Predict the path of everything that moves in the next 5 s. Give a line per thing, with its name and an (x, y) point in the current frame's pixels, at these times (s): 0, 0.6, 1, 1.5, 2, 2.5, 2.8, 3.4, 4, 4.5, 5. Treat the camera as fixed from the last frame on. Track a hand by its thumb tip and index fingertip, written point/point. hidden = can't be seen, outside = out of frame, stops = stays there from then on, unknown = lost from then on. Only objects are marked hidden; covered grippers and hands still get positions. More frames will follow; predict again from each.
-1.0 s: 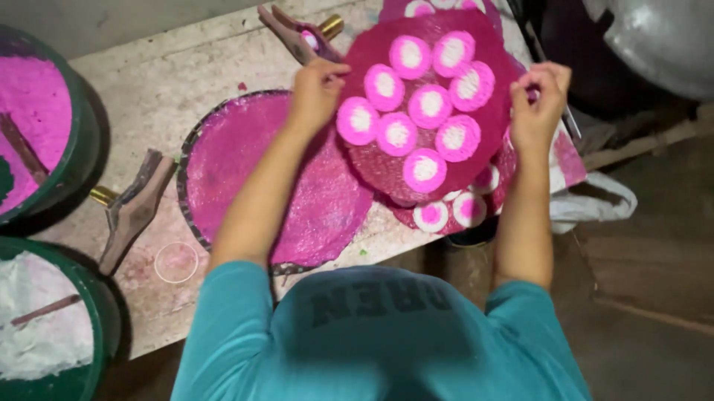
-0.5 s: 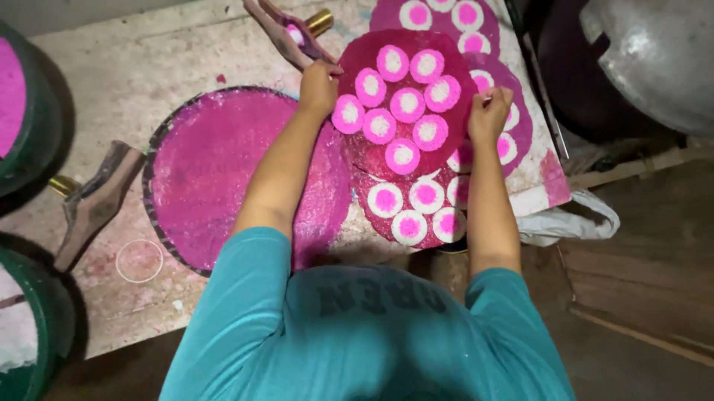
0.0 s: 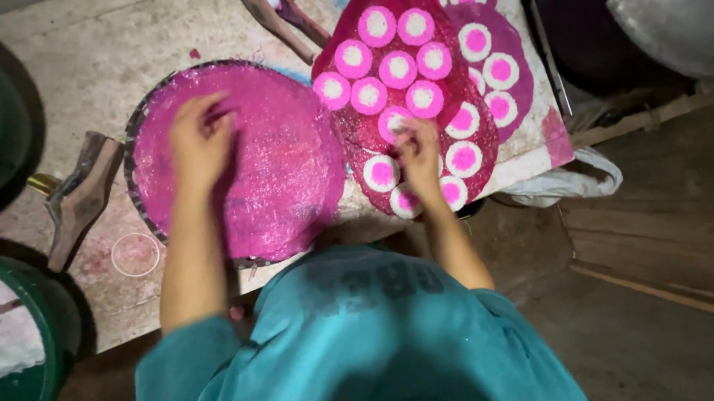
round woven tray lined with pink mats: (235, 163) (229, 153) (222, 146) (232, 160) stops
thin white ring: (135, 254) (135, 254) (135, 254) (138, 255) (86, 241) (86, 249) (86, 255) (86, 255) (86, 255) (126, 228) (174, 210)
wooden dough press with brass nozzle and pink dough: (288, 22) (288, 22) (288, 22) outside outside (69, 262) (39, 247) (65, 225) (75, 216) (40, 178) (171, 160)
left hand: (226, 121)/(218, 99) (174, 229)/(136, 216) (170, 223)/(113, 213) (148, 257)/(114, 250) (95, 277)/(89, 274) outside outside outside outside (120, 259)/(46, 222) (148, 255)/(81, 221)
right hand: (404, 136)/(405, 118) (314, 181)/(330, 145) (293, 155)/(300, 125) (269, 33)/outside (217, 13)/outside (121, 238)/(178, 251) (78, 228)/(158, 232) (85, 223)/(142, 201) (98, 210)/(152, 204) (70, 207)/(110, 188) (200, 205)/(216, 196)

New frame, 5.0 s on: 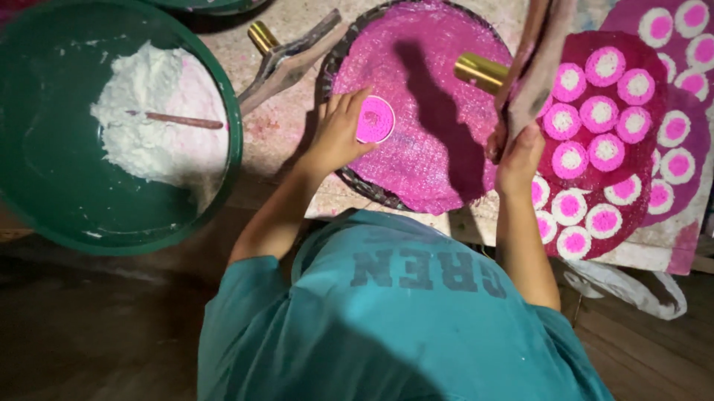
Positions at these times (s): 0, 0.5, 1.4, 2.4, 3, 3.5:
thin white ring: (371, 119) (385, 68) (385, 68) (385, 68) (385, 68) hidden
wooden dough press with brass nozzle and pink dough: (527, 84) (537, 100) (216, 275) outside outside outside
left hand: (376, 144)/(367, 84) (471, 138)/(487, 63) (249, 259)/(246, 240) outside outside outside
right hand: (538, 132)/(503, 132) (552, 146)/(497, 166) (295, 260)/(308, 221) outside outside outside

